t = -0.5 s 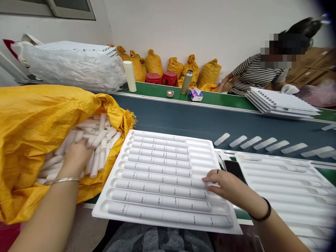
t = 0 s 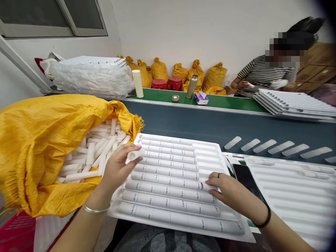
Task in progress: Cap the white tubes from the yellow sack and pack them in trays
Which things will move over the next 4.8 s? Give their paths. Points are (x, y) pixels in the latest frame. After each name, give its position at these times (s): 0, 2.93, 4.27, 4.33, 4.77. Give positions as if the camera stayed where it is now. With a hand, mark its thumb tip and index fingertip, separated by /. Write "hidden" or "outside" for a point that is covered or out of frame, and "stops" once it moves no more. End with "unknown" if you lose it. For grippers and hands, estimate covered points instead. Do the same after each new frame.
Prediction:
white tube: (133, 155) (251, 139) stops
white printed cap: (208, 186) (243, 144) stops
white tube: hidden (107, 145) hidden hidden (229, 133)
white printed cap: (207, 197) (207, 197) (198, 182) (201, 184) (238, 135)
left hand: (138, 157)/(137, 148) (111, 149)/(109, 147) (175, 187)/(182, 168) (176, 188)/(182, 167) (111, 166)/(113, 164)
right hand: (214, 188)/(209, 187) (220, 202)/(211, 200) (198, 180)/(189, 171) (198, 184)/(188, 172) (220, 137)/(220, 136)

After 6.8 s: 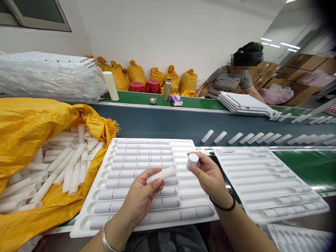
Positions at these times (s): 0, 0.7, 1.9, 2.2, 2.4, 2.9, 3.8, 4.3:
white tube: (162, 175) (150, 182) (198, 134) stops
white printed cap: (193, 162) (169, 176) (194, 140) stops
white tube: hidden hidden (57, 166) (97, 167) (130, 171) hidden (198, 133) (219, 133)
white printed cap: (205, 211) (205, 211) (202, 209) (205, 206) (179, 181) (150, 173) (193, 138) (214, 138)
white tube: hidden hidden hidden hidden hidden hidden (62, 155) (104, 160)
left hand: (162, 179)/(159, 170) (155, 186)/(159, 177) (76, 169)/(63, 168) (122, 173)/(117, 166) (139, 176)/(134, 169) (146, 186)/(151, 177) (69, 157)/(68, 156) (115, 172)/(111, 161)
right hand: (190, 166)/(189, 157) (173, 181)/(166, 171) (212, 213)/(203, 209) (214, 210)/(207, 204) (191, 188)/(186, 178) (170, 178)/(161, 169) (194, 141)/(197, 142) (197, 219)/(186, 215)

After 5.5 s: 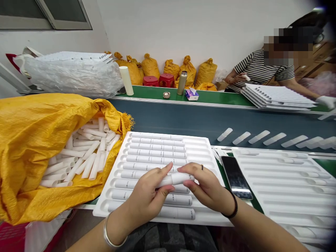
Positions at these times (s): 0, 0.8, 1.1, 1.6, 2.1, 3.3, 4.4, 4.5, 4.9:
white tube: (164, 181) (221, 133) (229, 133) (229, 133) (229, 133) (229, 133) hidden hidden hidden
white printed cap: (181, 178) (215, 139) (219, 139) (219, 139) (219, 139) hidden hidden hidden hidden
white tube: hidden (95, 149) (112, 141) (153, 160) (152, 162) (220, 134) (227, 134) stops
white printed cap: (177, 138) (177, 138) (175, 138) (172, 156) (173, 157) hidden (220, 140) stops
white printed cap: hidden hidden hidden hidden hidden (178, 144) (170, 162) (171, 162) (170, 169)
left hand: (169, 187)/(174, 165) (97, 150)/(95, 152) (115, 143)/(114, 135) (150, 167)/(158, 152) (151, 168)/(155, 161) (98, 161)/(94, 163) (152, 172)/(158, 159) (152, 172)/(160, 159) (157, 176)/(167, 161)
right hand: (186, 185)/(179, 172) (211, 138)/(213, 141) (178, 139)/(177, 138) (175, 161)/(170, 154) (179, 160)/(172, 152) (206, 139)/(209, 144) (175, 165)/(167, 156) (174, 164)/(168, 158) (171, 170)/(165, 170)

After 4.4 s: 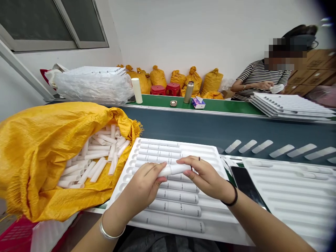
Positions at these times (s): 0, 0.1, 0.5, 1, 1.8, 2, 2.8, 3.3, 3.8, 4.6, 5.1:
white printed cap: (181, 168) (182, 169) (183, 175) (222, 147) (225, 148) (225, 148) (225, 148) hidden hidden hidden hidden
white tube: hidden hidden hidden (102, 162) (149, 157) hidden hidden (227, 141) stops
white printed cap: hidden hidden (187, 157) (187, 157) (187, 153) (180, 160) (181, 176) (222, 147) stops
white tube: hidden hidden hidden hidden hidden hidden hidden (109, 155) (120, 162) (159, 171) (167, 174)
white printed cap: hidden hidden hidden (188, 163) (188, 163) (188, 163) (188, 163) (188, 163) (188, 163) (181, 167) (182, 172)
left hand: (162, 178)/(169, 165) (162, 178)/(170, 165) (166, 183)/(178, 167) (104, 158)/(96, 166) (153, 169)/(154, 161) (160, 173)/(165, 162) (166, 184)/(177, 170) (108, 160)/(106, 162) (119, 152)/(122, 150) (162, 177)/(162, 171) (161, 179)/(160, 165)
right hand: (185, 172)/(177, 163) (184, 171)/(177, 165) (181, 177)/(175, 177) (221, 147)/(224, 149) (191, 158)/(187, 154) (186, 164)/(180, 156) (181, 178)/(177, 185) (222, 146)/(224, 146) (191, 166)/(190, 166) (186, 170)/(178, 162) (185, 170)/(184, 163)

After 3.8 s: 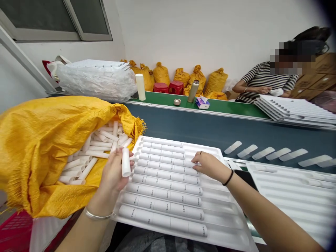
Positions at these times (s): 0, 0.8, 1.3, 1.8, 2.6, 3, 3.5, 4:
white tube: (126, 162) (170, 175) (175, 177) (233, 145) (256, 150) (256, 150) (256, 150) hidden
white printed cap: (191, 164) (187, 169) (186, 174) (225, 151) (239, 155) (239, 155) hidden hidden
white tube: hidden hidden hidden hidden (173, 169) (191, 186) (231, 142) (247, 147)
white printed cap: (192, 172) (192, 172) (192, 172) (192, 172) (192, 170) (193, 175) (234, 143) (233, 152)
white tube: hidden hidden hidden hidden hidden hidden (123, 147) (121, 155)
left hand: (123, 150)/(125, 148) (168, 179)/(167, 173) (165, 180)/(164, 165) unknown
right hand: (195, 167)/(193, 167) (193, 173)/(185, 164) (190, 172)/(188, 165) (224, 153)/(227, 157) (195, 174)/(187, 166) (195, 178)/(187, 167) (217, 146)/(218, 145) (211, 160)/(212, 165)

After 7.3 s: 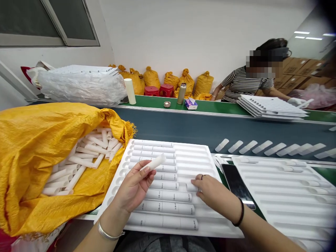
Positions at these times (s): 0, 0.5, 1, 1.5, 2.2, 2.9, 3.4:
white tube: (153, 165) (163, 173) (155, 175) (162, 172) (216, 139) stops
white printed cap: (193, 187) (185, 169) (176, 170) (176, 168) (210, 145) stops
white tube: hidden hidden hidden hidden (113, 163) (158, 183) (164, 187)
white printed cap: (184, 197) (184, 197) (184, 197) (184, 197) (182, 196) (175, 179) (174, 184)
left hand: (150, 167)/(148, 161) (163, 176)/(162, 167) (161, 179)/(163, 169) (154, 179)/(150, 154) (116, 163)/(117, 155) (158, 191)/(164, 177) (160, 192)/(161, 163)
right hand: (200, 189)/(193, 186) (192, 171)/(185, 162) (184, 172)/(178, 164) (186, 165)/(183, 159) (193, 193)/(190, 193) (186, 185)/(175, 174) (179, 181)/(175, 173)

